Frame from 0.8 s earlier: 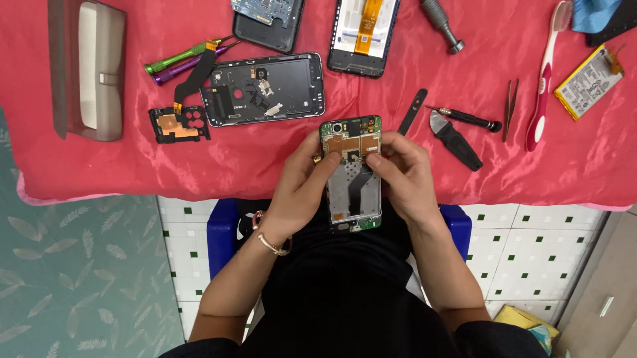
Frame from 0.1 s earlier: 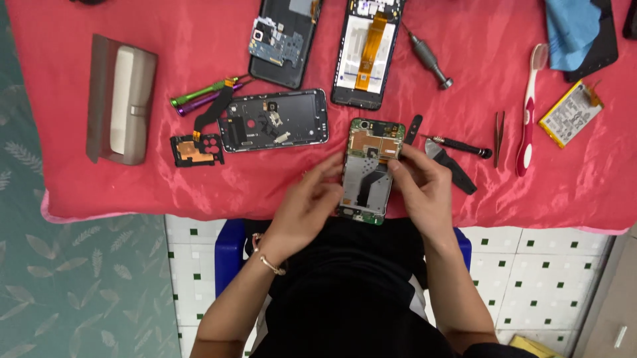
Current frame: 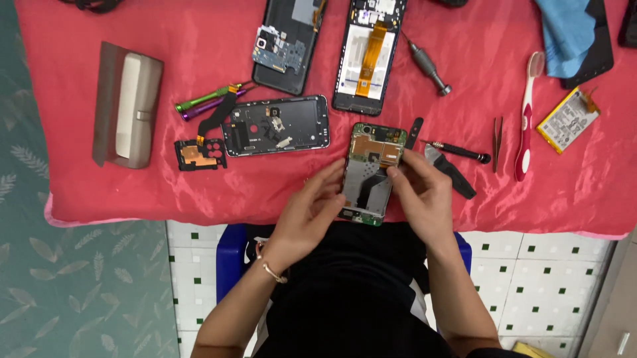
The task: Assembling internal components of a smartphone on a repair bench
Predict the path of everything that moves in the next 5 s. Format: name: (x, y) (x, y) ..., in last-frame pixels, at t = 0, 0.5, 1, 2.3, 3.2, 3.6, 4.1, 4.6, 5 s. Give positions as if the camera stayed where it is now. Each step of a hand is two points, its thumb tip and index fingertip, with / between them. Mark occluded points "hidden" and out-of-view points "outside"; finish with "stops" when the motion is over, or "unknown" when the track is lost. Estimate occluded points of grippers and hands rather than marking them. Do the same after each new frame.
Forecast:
open phone chassis with green board and copper shield: (372, 174) (355, 172) (354, 166) stops
white phone battery with yellow edges: (568, 119) (568, 119) (568, 119) (568, 119) (568, 119) (568, 119) (577, 120) (614, 131) (559, 164)
left hand: (345, 198)/(344, 158) (327, 211)/(334, 181) (266, 200)/(274, 184) (228, 124)/(218, 122) (182, 126)/(185, 136) (187, 126)/(186, 133) (340, 206)/(340, 193) (353, 205)/(358, 191) (351, 204)/(356, 190)
right hand: (387, 167)/(389, 151) (373, 175)/(382, 140) (370, 178)/(377, 142) (393, 164)/(388, 155) (502, 161)/(491, 157) (560, 110)/(636, 104) (573, 118)/(591, 119) (627, 132)/(635, 136) (561, 190)/(570, 126)

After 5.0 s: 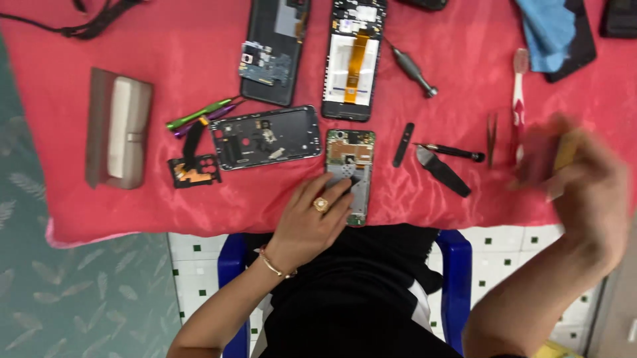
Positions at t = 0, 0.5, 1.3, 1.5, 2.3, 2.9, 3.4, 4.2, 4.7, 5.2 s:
white phone battery with yellow edges: (552, 157) (361, 193) (349, 183) (351, 184) (349, 180) (350, 179) (344, 180) (341, 178) stops
left hand: (348, 209)/(352, 195) (332, 212)/(333, 199) (323, 196)/(324, 177) (341, 216)/(329, 178) (337, 194)/(331, 171) (344, 192)/(335, 157) (337, 192)/(332, 163) (338, 187)/(333, 161) stops
right hand: (556, 183)/(560, 119) (342, 218)/(366, 160) (346, 196)/(366, 159) (359, 213)/(371, 167) (358, 201)/(364, 173) (352, 196)/(360, 160) (347, 174)/(344, 155) (350, 164)/(337, 151) (347, 162)/(338, 151) (346, 166)/(334, 154)

